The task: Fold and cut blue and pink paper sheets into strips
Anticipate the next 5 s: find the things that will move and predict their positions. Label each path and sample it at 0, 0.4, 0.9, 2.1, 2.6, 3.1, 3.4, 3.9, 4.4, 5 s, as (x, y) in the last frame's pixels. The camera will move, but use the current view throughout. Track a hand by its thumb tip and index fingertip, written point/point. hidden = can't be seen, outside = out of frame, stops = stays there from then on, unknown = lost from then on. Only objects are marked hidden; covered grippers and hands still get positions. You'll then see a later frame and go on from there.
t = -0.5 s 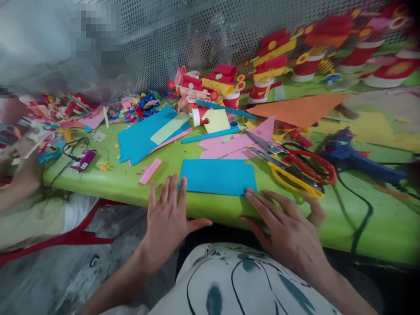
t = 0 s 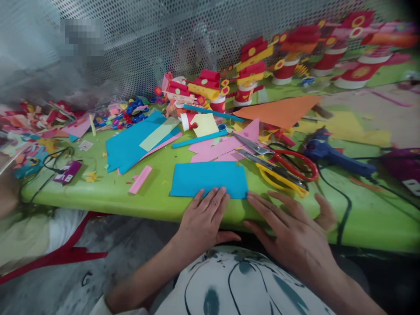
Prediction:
yellow and black utility knife: (278, 171) (278, 171) (274, 171) (283, 199) (274, 204) (272, 211) (274, 214) (271, 219) (269, 223) (267, 223)
left hand: (242, 240)/(228, 195) (237, 233)/(230, 197) (229, 231)/(228, 196) (208, 195)/(227, 189) (209, 197)/(228, 193) (212, 203)/(229, 200) (211, 211)/(229, 199) (211, 200)/(230, 198) stops
right hand: (253, 216)/(250, 197) (249, 211)/(238, 195) (289, 196)/(280, 181) (303, 217)/(293, 196) (298, 219)/(285, 199) (299, 229)/(281, 207) (299, 233)/(284, 212) (292, 240)/(281, 218) (286, 244)/(278, 220) (279, 247)/(271, 222)

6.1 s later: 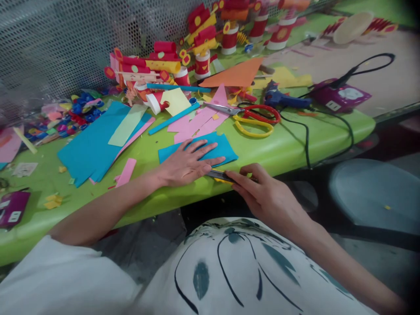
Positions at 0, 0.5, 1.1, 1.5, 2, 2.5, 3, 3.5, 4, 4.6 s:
yellow and black utility knife: (224, 177) (226, 172) (227, 171) (223, 174) (211, 180) (200, 184) (200, 181) (202, 182) (198, 186) (247, 153)
left hand: (213, 170)/(224, 160) (195, 136)/(209, 121) (177, 176)/(194, 169) (177, 176)/(194, 170) (178, 176)/(195, 170) (178, 176)/(196, 169) (173, 174)/(193, 170) (169, 182)/(192, 174) (169, 181)/(192, 174) (175, 182)/(190, 171)
right hand: (236, 184)/(226, 172) (239, 179)/(229, 166) (240, 177)/(229, 165) (236, 180)/(225, 169) (223, 187)/(212, 175) (212, 190)/(202, 178) (213, 187)/(203, 176) (215, 187)/(204, 177) (210, 191)/(198, 179) (266, 167)/(252, 149)

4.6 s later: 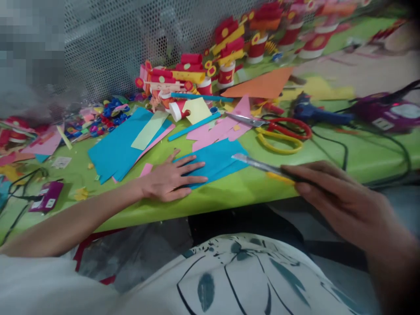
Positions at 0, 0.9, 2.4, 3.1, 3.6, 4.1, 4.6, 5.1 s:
blue rectangular paper sheet: (211, 163) (208, 158) (208, 159) (205, 146) stops
yellow and black utility knife: (272, 171) (276, 142) (263, 144) (246, 141) (253, 142) stops
large pink paper sheet: (156, 142) (156, 142) (156, 142) (156, 142) (156, 142) (156, 142) (155, 118) (156, 121)
left hand: (190, 190)/(206, 181) (205, 172)/(202, 154) (215, 187)/(204, 176) (209, 177)/(199, 158) (190, 166)/(188, 157) (142, 151)/(144, 150) (135, 136)/(140, 134) (141, 136)/(144, 139)
right hand: (296, 189)/(279, 167) (295, 154)/(285, 138) (276, 155)/(282, 130) (259, 151)/(256, 141) (260, 152)/(254, 143) (263, 151)/(260, 140) stops

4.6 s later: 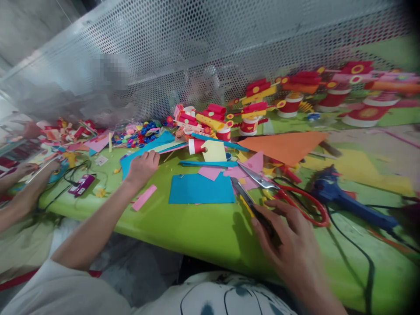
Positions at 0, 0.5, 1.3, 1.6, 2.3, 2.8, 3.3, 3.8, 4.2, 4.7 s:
large pink paper sheet: (171, 150) (171, 152) (151, 176) (177, 203) (207, 200) (207, 200) (216, 217) (228, 237) (263, 230) (258, 95)
small folded pink paper strip: (144, 197) (144, 197) (144, 197) (144, 197) (144, 197) (159, 194) (183, 157) stops
left hand: (151, 160)/(157, 158) (156, 161)/(158, 163) (162, 156)/(159, 164) (191, 188)/(192, 194) (243, 200)/(228, 208) (155, 198)/(157, 192) (182, 162)/(178, 159) (172, 155)/(172, 155) (177, 161)/(177, 161) (162, 151)/(163, 151)
right hand: (254, 219)/(256, 206) (255, 220)/(254, 205) (254, 220)/(256, 207) (253, 220)/(253, 206) (245, 251)/(235, 250) (255, 247)/(245, 241) unknown

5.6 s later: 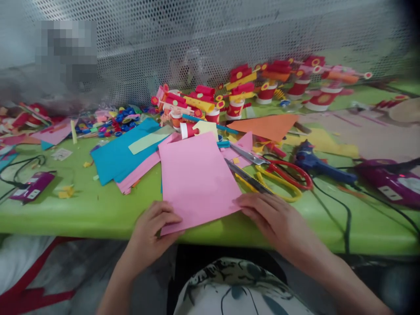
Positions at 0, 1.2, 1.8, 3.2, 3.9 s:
large pink paper sheet: (196, 181) (198, 169) stops
left hand: (178, 224)/(181, 222) (171, 211)/(173, 219) (171, 211)/(168, 222) (166, 216)/(175, 215) (225, 249)/(210, 210)
right hand: (244, 208)/(236, 206) (239, 201)/(246, 204) (240, 202)/(247, 204) unknown

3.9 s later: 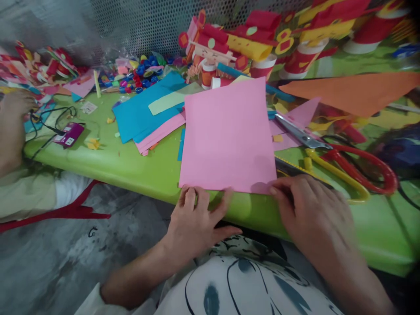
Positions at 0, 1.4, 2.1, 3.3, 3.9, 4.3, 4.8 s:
left hand: (238, 227)/(230, 188) (215, 217)/(200, 186) (242, 231)/(223, 189) (210, 206)/(215, 190) (182, 187)/(187, 184) (182, 182)/(185, 183) (183, 175)/(181, 167)
right hand: (273, 187)/(274, 187) (273, 191)/(275, 188) (278, 195)/(271, 180) (274, 195)/(263, 191) (283, 197)/(262, 186) (280, 192)/(260, 185) (271, 180)/(270, 182)

